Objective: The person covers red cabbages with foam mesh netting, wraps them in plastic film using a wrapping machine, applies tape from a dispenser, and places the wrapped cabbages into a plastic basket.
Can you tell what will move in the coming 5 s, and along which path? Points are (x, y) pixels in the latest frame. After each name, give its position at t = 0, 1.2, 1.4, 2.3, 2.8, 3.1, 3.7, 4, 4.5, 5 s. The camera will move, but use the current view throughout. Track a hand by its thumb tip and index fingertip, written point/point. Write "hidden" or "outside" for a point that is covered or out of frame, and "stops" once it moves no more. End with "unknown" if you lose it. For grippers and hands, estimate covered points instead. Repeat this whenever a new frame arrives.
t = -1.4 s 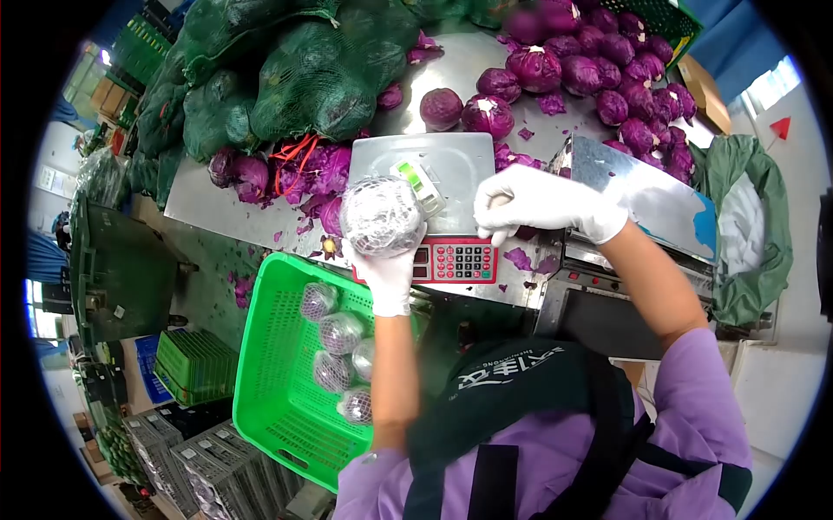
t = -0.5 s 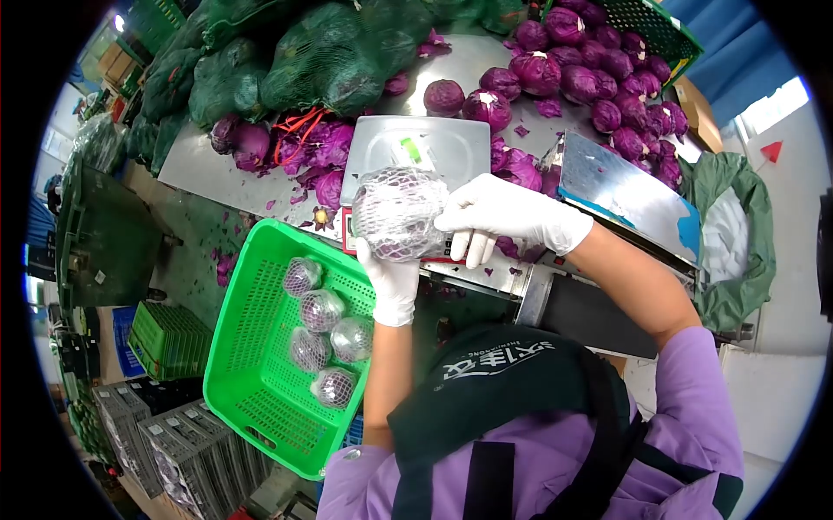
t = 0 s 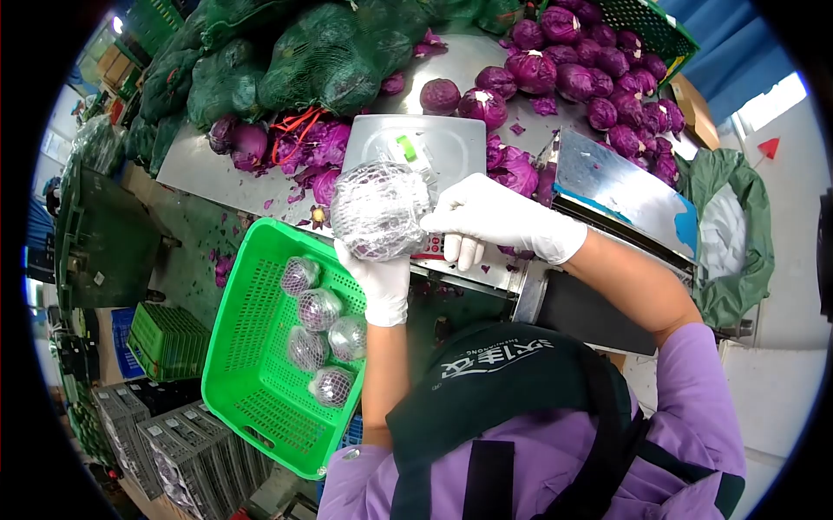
red cabbage wrapped in net and film: hidden (340, 262) (278, 339) hidden hidden hidden hidden hidden hidden (291, 360)
red cabbage: (574, 82) (574, 82) (574, 82) (574, 82) (574, 82) (576, 80) (605, 72) (646, 149) (669, 208) (660, 200)
white foam mesh sleeve: hidden hidden hidden hidden hidden hidden hidden (719, 250) (747, 264) (663, 244)
right hand: (428, 221)/(449, 240) (432, 264)/(436, 260) (483, 270)/(482, 267) (622, 260)/(613, 258) (714, 242)/(717, 243) (697, 250)/(702, 248) (681, 254)/(687, 250) (709, 250)/(718, 248) (747, 271)/(747, 269) (701, 274)/(699, 261)

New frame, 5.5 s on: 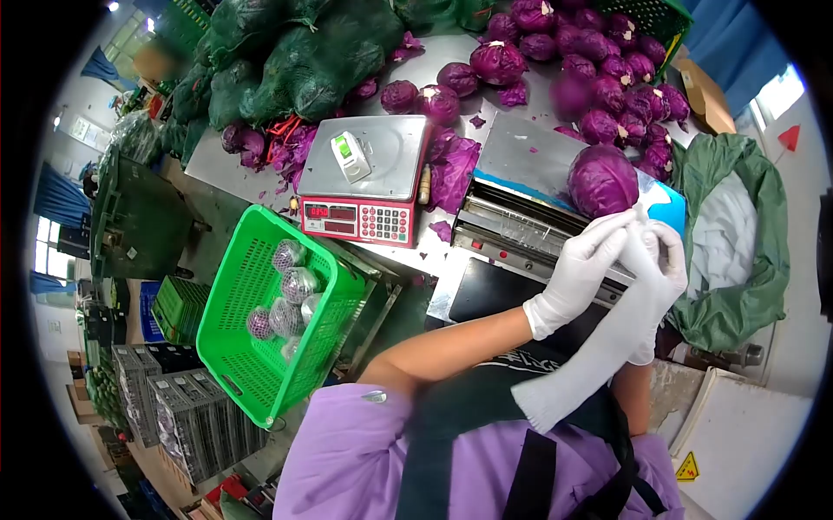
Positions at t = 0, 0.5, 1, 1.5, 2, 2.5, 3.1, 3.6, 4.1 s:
red cabbage: (603, 181) (603, 181) (603, 181) (603, 181) (603, 175) (553, 159) (570, 205) (611, 188) (614, 190)
white foam mesh sleeve: (607, 338) (516, 266) (631, 315) (612, 271) (594, 185) (549, 213) (567, 205) (604, 187) (610, 188)
left hand: (623, 237)/(633, 216) (595, 231)/(612, 237) (562, 205)/(575, 218) (568, 242)/(564, 239) (588, 135)/(593, 145) (542, 157)/(555, 148) (548, 192)/(566, 187) (583, 161)/(580, 165) (490, 208)/(526, 206)
right hand: (647, 236)/(648, 230) (615, 229)/(602, 213) (620, 235)/(591, 231) (675, 230)/(657, 233) (652, 175)/(631, 158) (628, 219)/(595, 236) (622, 181)/(612, 178) (645, 197)/(636, 185) (671, 283)/(655, 265)

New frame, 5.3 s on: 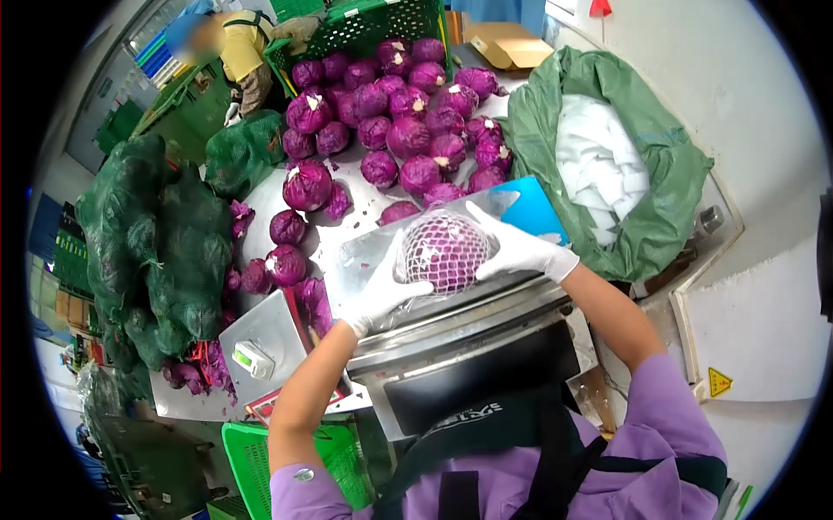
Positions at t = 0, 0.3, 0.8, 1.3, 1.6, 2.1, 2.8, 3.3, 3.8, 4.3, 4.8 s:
red cabbage: (445, 252) (466, 365) (466, 398) (427, 413) (419, 402) (382, 430) (384, 495) (414, 467) (339, 422) (289, 433) (277, 446)
white foam mesh sleeve: (445, 252) (466, 365) (466, 398) (427, 413) (419, 401) (382, 430) (384, 494) (414, 467) (339, 422) (289, 432) (277, 446)
clear plastic film sheet: (442, 266) (467, 361) (484, 395) (442, 411) (422, 403) (379, 434) (371, 503) (406, 475) (332, 433) (280, 443) (267, 455)
left hand: (429, 291)/(412, 234) (423, 346)/(441, 360) (411, 440)/(410, 440) (325, 421)/(331, 427) (343, 396)/(350, 401) (356, 382)/(364, 383) (362, 442)/(399, 429) (363, 414)/(376, 404) (323, 454)/(315, 420) (276, 472)/(269, 434) (275, 482)/(259, 453)
right hand: (482, 279)/(469, 210) (495, 335)/(487, 357) (548, 401)/(544, 398) (539, 371)/(541, 373) (483, 363)/(488, 362) (388, 408)/(386, 402) (302, 490)/(307, 479) (350, 462)/(338, 461) (343, 408)/(340, 395) (310, 459)/(285, 402) (291, 473)/(275, 421)

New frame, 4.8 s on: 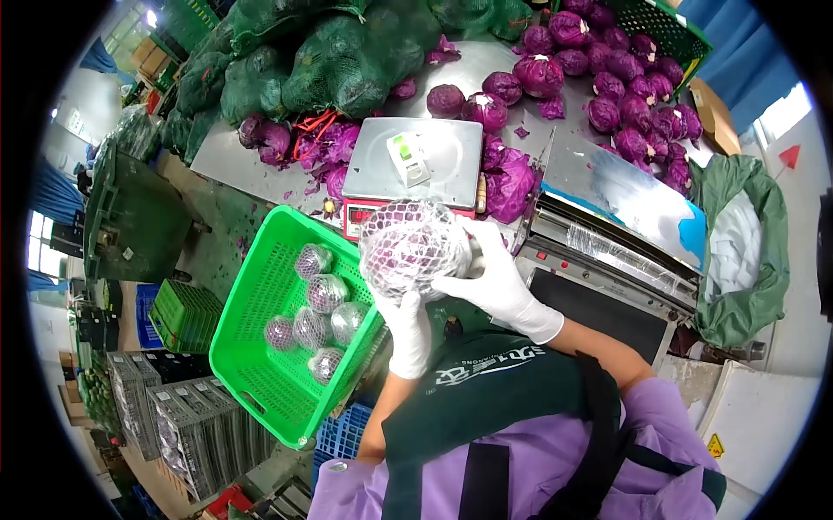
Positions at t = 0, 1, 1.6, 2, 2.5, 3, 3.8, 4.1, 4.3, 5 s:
red cabbage: (414, 251) (417, 209) (436, 223) (419, 221) (415, 228) (409, 226) (390, 209) (358, 158) (363, 158) (364, 148)
white foam mesh sleeve: (414, 251) (417, 209) (436, 223) (419, 221) (415, 228) (409, 226) (390, 209) (358, 158) (363, 158) (364, 148)
clear plastic film sheet: (414, 251) (417, 209) (436, 223) (419, 221) (415, 228) (409, 226) (390, 209) (358, 158) (363, 158) (364, 148)
left hand: (412, 288)/(379, 246) (404, 225)/(400, 188) (425, 237)/(416, 189) (410, 240)/(407, 187) (405, 243)/(401, 200) (401, 241)/(397, 199) (356, 207)/(378, 185) (365, 179)/(371, 153) (390, 181)/(378, 154) (331, 157)/(359, 141)
right hand: (437, 288)/(457, 221) (408, 158)/(410, 162) (420, 166)/(421, 170) (423, 161)/(427, 164) (394, 138)/(395, 142) (406, 147)/(407, 149) (414, 155)/(419, 157) (421, 169)/(423, 172) (426, 174)/(430, 177) (445, 187)/(449, 184)

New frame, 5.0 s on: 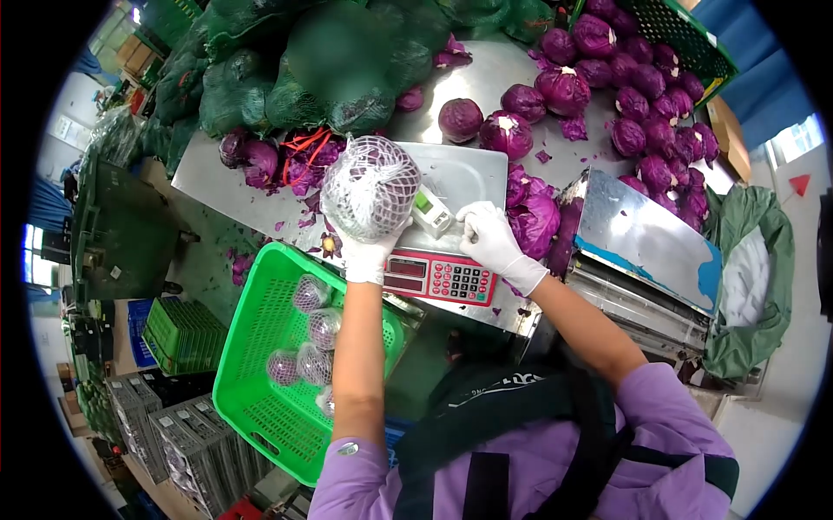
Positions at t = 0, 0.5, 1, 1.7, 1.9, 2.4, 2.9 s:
red cabbage: (371, 188) (399, 233) (471, 372) (472, 380) (471, 380) (464, 376) (461, 372)
white foam mesh sleeve: (371, 188) (399, 233) (471, 372) (472, 380) (471, 380) (464, 376) (461, 372)
clear plastic film sheet: (371, 188) (399, 233) (471, 372) (472, 380) (471, 380) (464, 376) (461, 372)
left hand: (331, 204)/(363, 178) (365, 252)/(373, 209) (468, 377)/(459, 329) (463, 390)/(454, 345) (459, 391)/(451, 345) (443, 388)/(440, 344) (433, 386)/(438, 349)
right hand: (468, 238)/(475, 238) (534, 254)/(537, 254) (485, 387)/(498, 393) (510, 398)/(522, 404) (509, 399)/(521, 405) (508, 394)/(519, 401) (496, 391)/(515, 398)

